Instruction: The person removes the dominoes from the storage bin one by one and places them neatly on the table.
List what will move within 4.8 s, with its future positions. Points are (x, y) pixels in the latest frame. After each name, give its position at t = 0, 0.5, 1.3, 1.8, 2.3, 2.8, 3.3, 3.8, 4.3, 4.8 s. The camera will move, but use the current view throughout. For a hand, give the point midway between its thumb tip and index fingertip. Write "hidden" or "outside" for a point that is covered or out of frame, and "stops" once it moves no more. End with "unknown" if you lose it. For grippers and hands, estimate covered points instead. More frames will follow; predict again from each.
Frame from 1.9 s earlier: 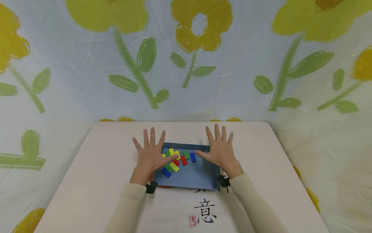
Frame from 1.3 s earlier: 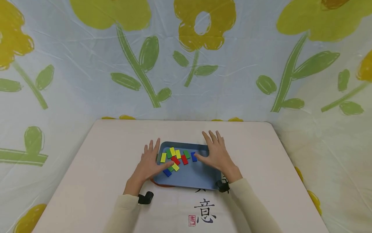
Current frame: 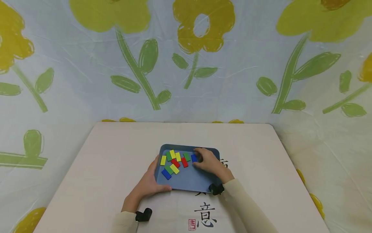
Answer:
blue domino: (194, 158) (193, 158) (197, 155) (215, 144) (224, 149) stops
right hand: (194, 157) (192, 160) (197, 155) (215, 144) (224, 148) (224, 149) (222, 146) (213, 140) (201, 143) (191, 148)

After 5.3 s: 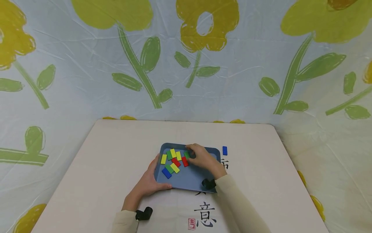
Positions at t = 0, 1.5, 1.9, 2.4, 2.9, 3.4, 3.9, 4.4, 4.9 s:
green domino: (187, 155) (191, 154) (204, 145) (219, 144) (229, 147) (230, 149) stops
right hand: (186, 155) (190, 153) (204, 143) (220, 142) (230, 145) (231, 148) (231, 148) (224, 144) (207, 143)

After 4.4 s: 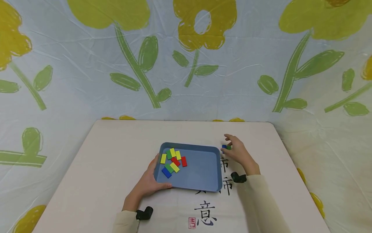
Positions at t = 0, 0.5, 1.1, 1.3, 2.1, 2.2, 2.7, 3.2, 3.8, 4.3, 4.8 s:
red domino: (184, 162) (184, 162) (184, 162) (184, 162) (184, 160) (184, 160) (184, 160) (185, 161) (188, 158) (198, 149) (214, 143)
right hand: (224, 143) (207, 143) (189, 150) (185, 153) (182, 158) (182, 159) (182, 158) (184, 162) (188, 159) (199, 150) (216, 144)

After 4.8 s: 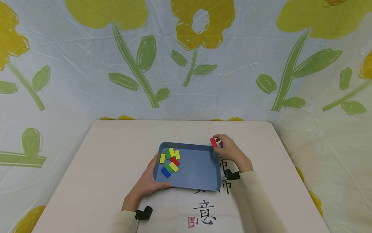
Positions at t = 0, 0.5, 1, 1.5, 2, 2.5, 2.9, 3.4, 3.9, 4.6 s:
red domino: (213, 142) (228, 143) (234, 148) stops
right hand: (214, 143) (229, 144) (235, 149) (235, 150) (234, 148) (226, 140) (208, 142) (190, 153) (180, 156) (177, 157)

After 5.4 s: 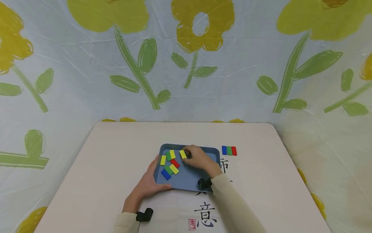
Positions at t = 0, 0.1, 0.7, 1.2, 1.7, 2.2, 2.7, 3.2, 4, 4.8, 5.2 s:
yellow domino: (183, 154) (185, 153) (197, 147) (215, 144) (232, 144) (239, 150) stops
right hand: (183, 156) (185, 155) (197, 149) (214, 145) (232, 146) (240, 152) (241, 153) (240, 152) (214, 144) (182, 160) (176, 163)

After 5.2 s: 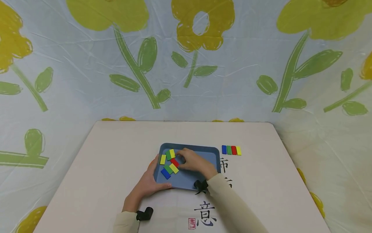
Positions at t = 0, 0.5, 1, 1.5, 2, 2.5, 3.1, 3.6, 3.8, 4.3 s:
red domino: (175, 162) (174, 163) (176, 164) (177, 163) (189, 154) (207, 145) (229, 145) (241, 148) (242, 149) (243, 150)
right hand: (176, 162) (174, 164) (176, 165) (177, 165) (189, 156) (209, 147) (231, 146) (242, 150) (244, 151) (245, 153)

